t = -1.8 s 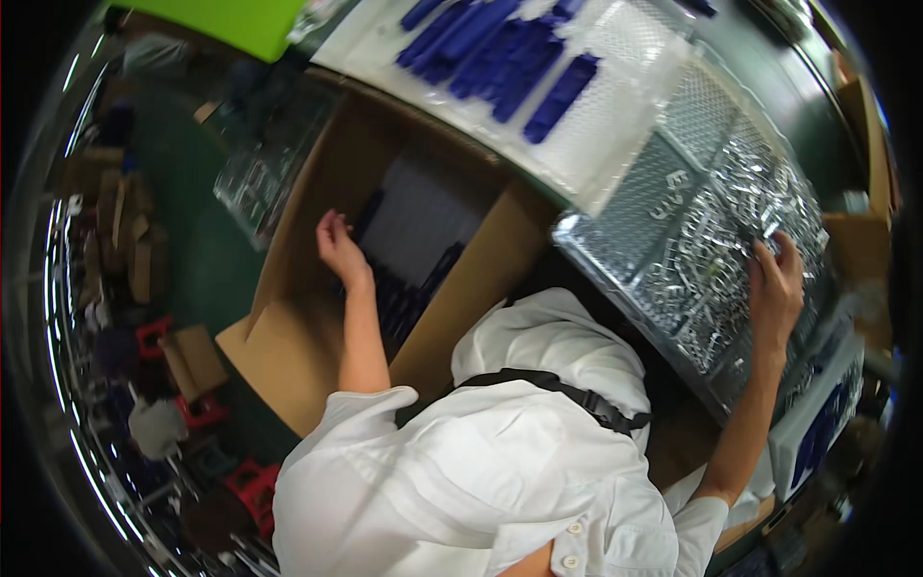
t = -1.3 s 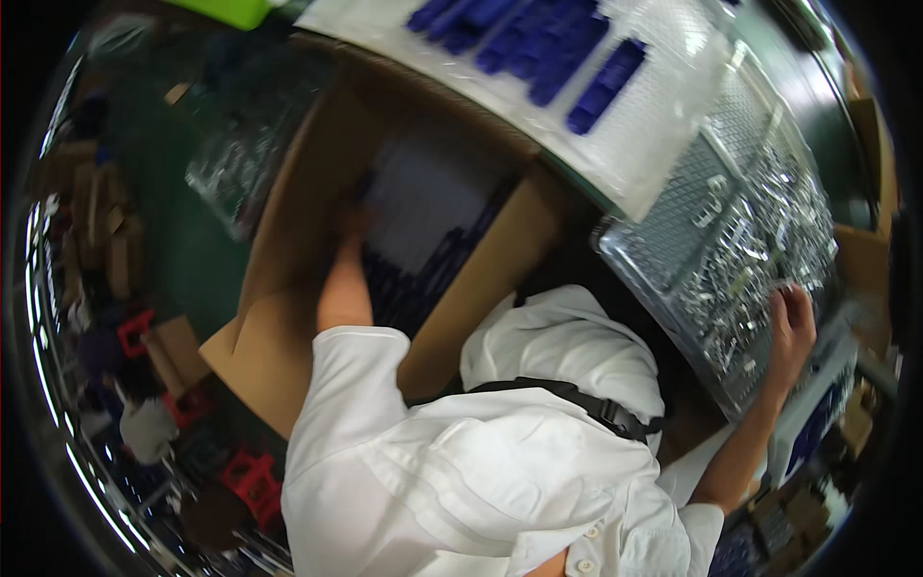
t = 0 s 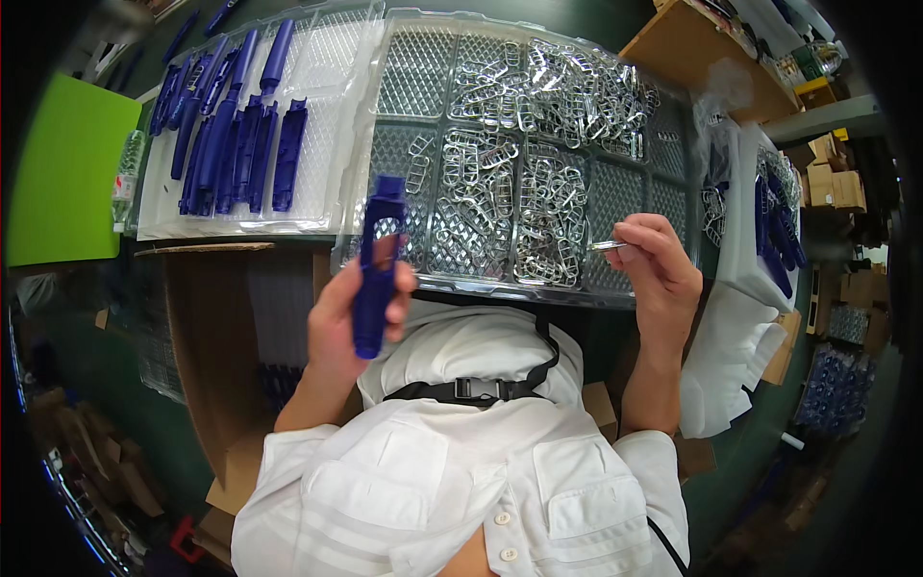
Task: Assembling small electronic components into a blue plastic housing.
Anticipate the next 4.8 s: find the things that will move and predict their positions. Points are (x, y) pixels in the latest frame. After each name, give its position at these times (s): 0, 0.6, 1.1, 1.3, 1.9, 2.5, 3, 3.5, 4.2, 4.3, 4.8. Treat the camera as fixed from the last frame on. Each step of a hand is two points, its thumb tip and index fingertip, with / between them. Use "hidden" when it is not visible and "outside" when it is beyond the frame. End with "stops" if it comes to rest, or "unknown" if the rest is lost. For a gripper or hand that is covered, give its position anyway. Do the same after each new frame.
blue plastic housing: (378, 267) (560, 281) (560, 286) (568, 282) (561, 272) (543, 284) (491, 137) outside stops
silver button frame: (607, 245) (577, 289) (559, 292) (561, 290) (558, 275) (581, 283) (527, 126) outside hidden hidden hidden
left hand: (340, 263)/(392, 240) (540, 310)/(571, 278) (545, 306)/(562, 298) (550, 305)/(557, 299) (548, 284)/(543, 290) (516, 315)/(524, 255) (465, 154)/(454, 104) outside (250, 357)/(244, 351) (269, 374)/(265, 372) (349, 337)/(341, 333)
right hand: (618, 249)/(622, 225) (612, 283)/(620, 270) (587, 279)/(594, 270) (596, 271)/(627, 240) (574, 268)/(597, 252) (606, 275)/(635, 264) (613, 248)/(630, 226) (607, 237)/(618, 215) (612, 128)/(614, 122) (616, 121)/(614, 114) (627, 173)/(622, 154)

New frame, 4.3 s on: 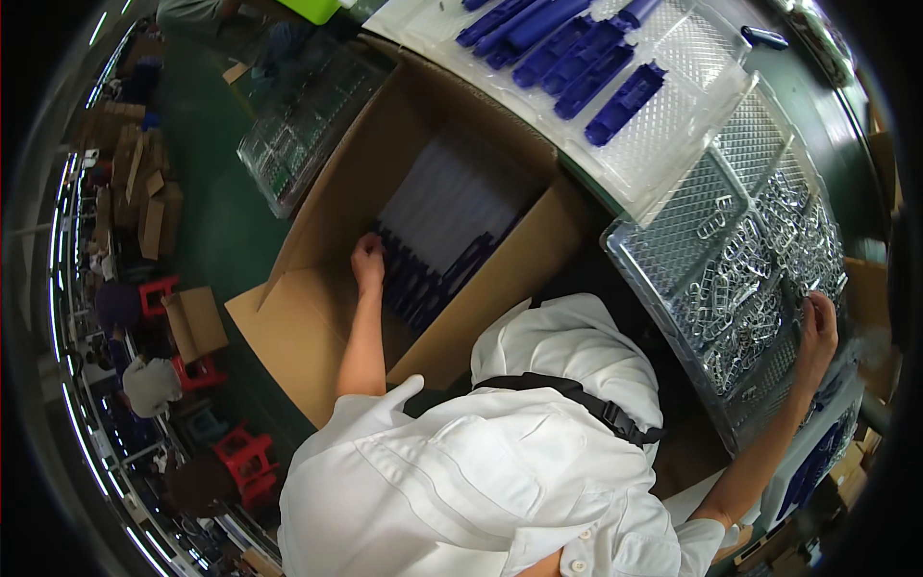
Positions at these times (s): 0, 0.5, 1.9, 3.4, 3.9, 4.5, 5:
blue plastic housing: hidden (479, 255) (650, 352) (668, 367) (660, 351) (684, 254) (742, 124)
silver button frame: hidden (785, 335) (766, 421) hidden (774, 425) (817, 356) (859, 215)
left hand: (380, 235)/(377, 229) (474, 261)/(469, 252) (705, 403)/(735, 395) (716, 406)/(735, 390) (716, 399)/(756, 371) (763, 331)/(790, 296) (823, 188)/(824, 158)
right hand: (811, 308)/(813, 300) (796, 355)/(802, 338) (756, 415)/(768, 414) (759, 414)/(784, 421) (760, 416)/(782, 424) (758, 417)/(778, 416) (755, 429)/(765, 429)

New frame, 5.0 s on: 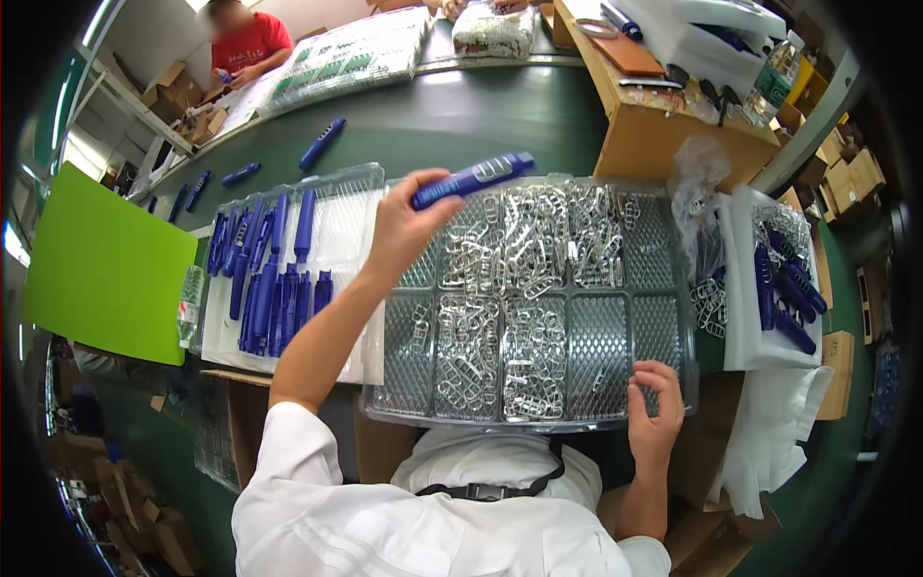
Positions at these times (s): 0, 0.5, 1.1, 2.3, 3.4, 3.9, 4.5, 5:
blue plastic housing: (472, 179) (285, 181) stops
blue plastic housing: hidden hidden hidden hidden (405, 438) (535, 417) (537, 410) (546, 408)
silver button frame: (493, 169) (387, 111) hidden hidden hidden hidden hidden hidden
silver button frame: hidden hidden hidden (590, 320) (581, 372) (564, 408) (534, 415) (546, 408)
left hand: (458, 200)/(445, 176) (355, 133)/(335, 110) (334, 456)/(331, 451) (352, 494)/(339, 492) (377, 419)/(416, 411) (511, 423)/(553, 394) (514, 433)/(546, 400) (534, 422)/(539, 414)
right hand: (636, 386)/(640, 378) (637, 357)/(646, 335) (601, 246)/(600, 234) (602, 322)/(601, 316) (593, 365)/(596, 343) (586, 392)/(592, 379) (554, 401)/(556, 396) (559, 397)/(568, 372)

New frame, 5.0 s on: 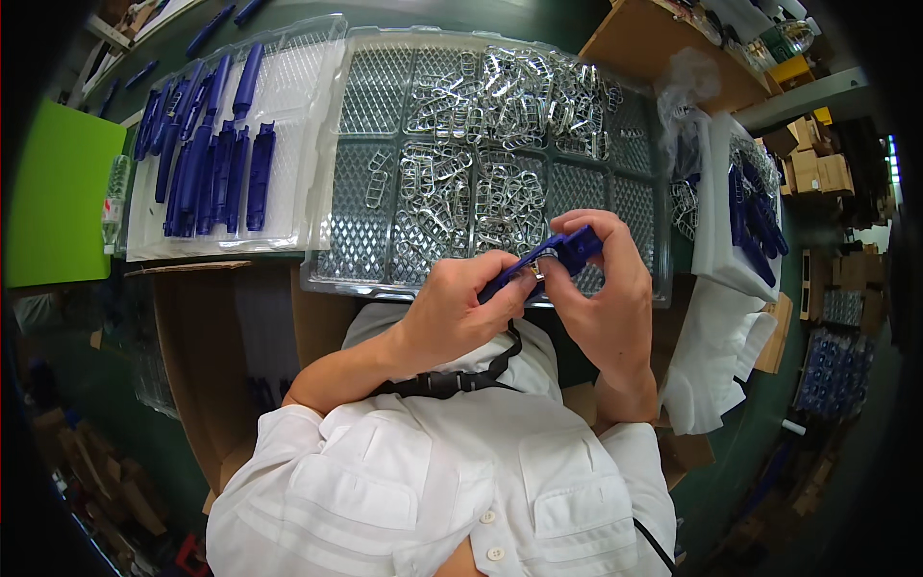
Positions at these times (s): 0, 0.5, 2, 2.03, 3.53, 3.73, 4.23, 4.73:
blue plastic housing: (539, 265) (536, 258) (495, 208) (492, 200) (556, 251) (550, 246) (548, 239) (503, 134)
silver button frame: (539, 265) hidden (536, 202) (532, 194) (579, 238) (584, 231) (584, 219) (539, 109)
left hand: (524, 283)/(527, 276) (522, 274)/(514, 265) (451, 236)/(451, 183) (447, 227)/(447, 174) (519, 253)/(534, 241) (505, 273)/(517, 226) (484, 283)/(497, 218) (453, 169)/(443, 116)
right hand: (554, 254)/(572, 220) (548, 250)/(570, 224) (588, 226)/(599, 204) (589, 225)/(601, 205) (619, 237)/(597, 201) (624, 227)/(599, 195) (625, 215)/(596, 190) (611, 219)/(584, 192)

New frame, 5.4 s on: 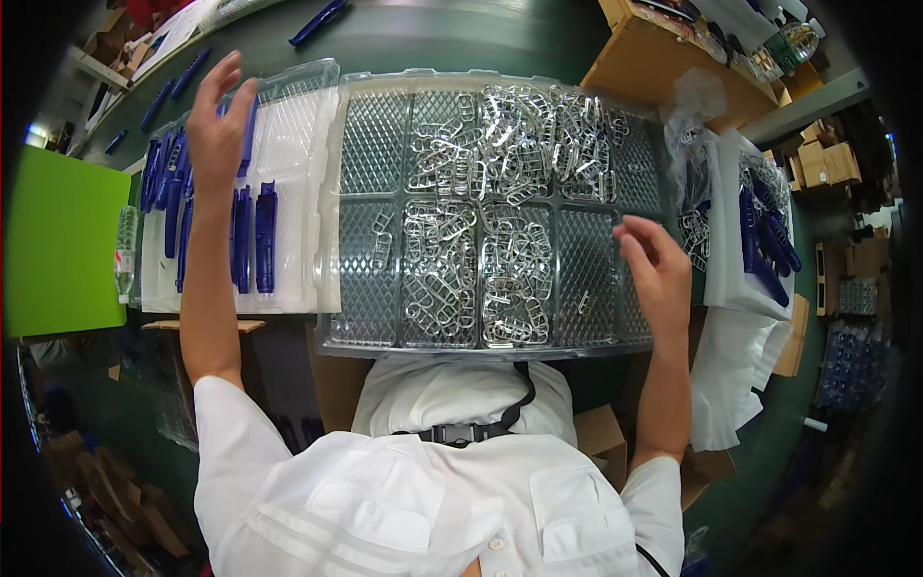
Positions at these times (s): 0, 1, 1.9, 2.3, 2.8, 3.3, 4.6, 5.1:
blue plastic housing: hidden hidden (286, 405) (535, 352) (549, 343) (543, 340) (542, 344) (528, 333)
silver button frame: hidden hidden (591, 284) (595, 323) (577, 348) (544, 346) stops
left hand: (248, 80)/(236, 55) (325, 434)/(315, 433) (302, 391)/(314, 345) (525, 340)/(542, 308) (516, 362)/(546, 321) (516, 366)/(548, 337) (526, 343)/(522, 346) (515, 327)/(508, 337)
right hand: (626, 239)/(627, 219) (599, 199)/(590, 199) (603, 285)/(596, 259) (616, 320)/(609, 304) (594, 352)/(596, 342) (571, 331)/(576, 330) (545, 331)/(562, 307) (538, 315)/(558, 296)

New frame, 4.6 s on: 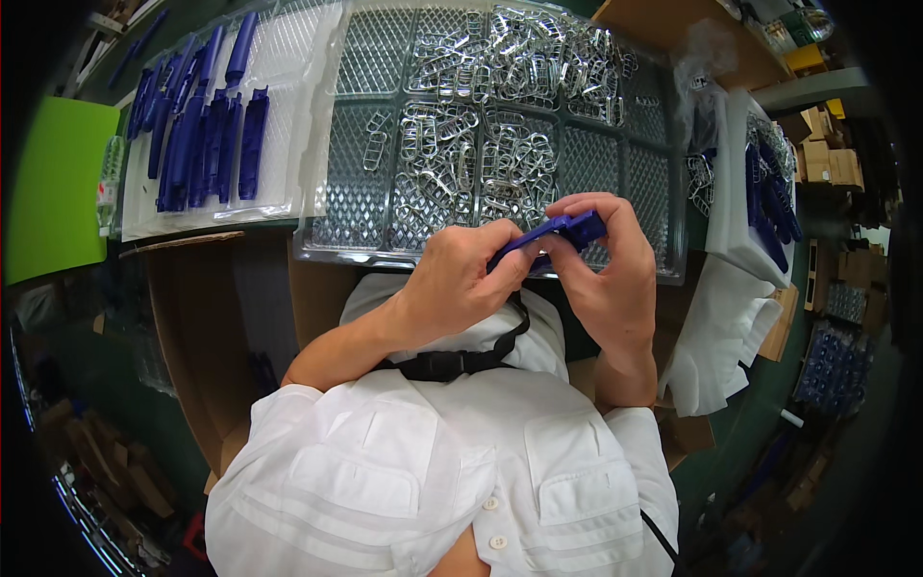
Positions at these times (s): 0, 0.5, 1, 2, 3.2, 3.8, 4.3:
blue plastic housing: (547, 239) (532, 226) (530, 252) outside hidden hidden outside
silver button frame: hidden hidden hidden hidden (632, 83) (608, 173) (624, 197)
left hand: (525, 251)/(520, 256) (513, 233)/(504, 246) (491, 289)/(509, 226) outside (275, 377)/(269, 375) (273, 352)/(260, 348) (240, 318)/(233, 307)
right hand: (548, 235)/(569, 207) (540, 220)/(563, 198) (579, 254)/(587, 211) (600, 211)/(599, 193) (641, 90)/(642, 85) (617, 188)/(606, 164) (633, 205)/(633, 183)

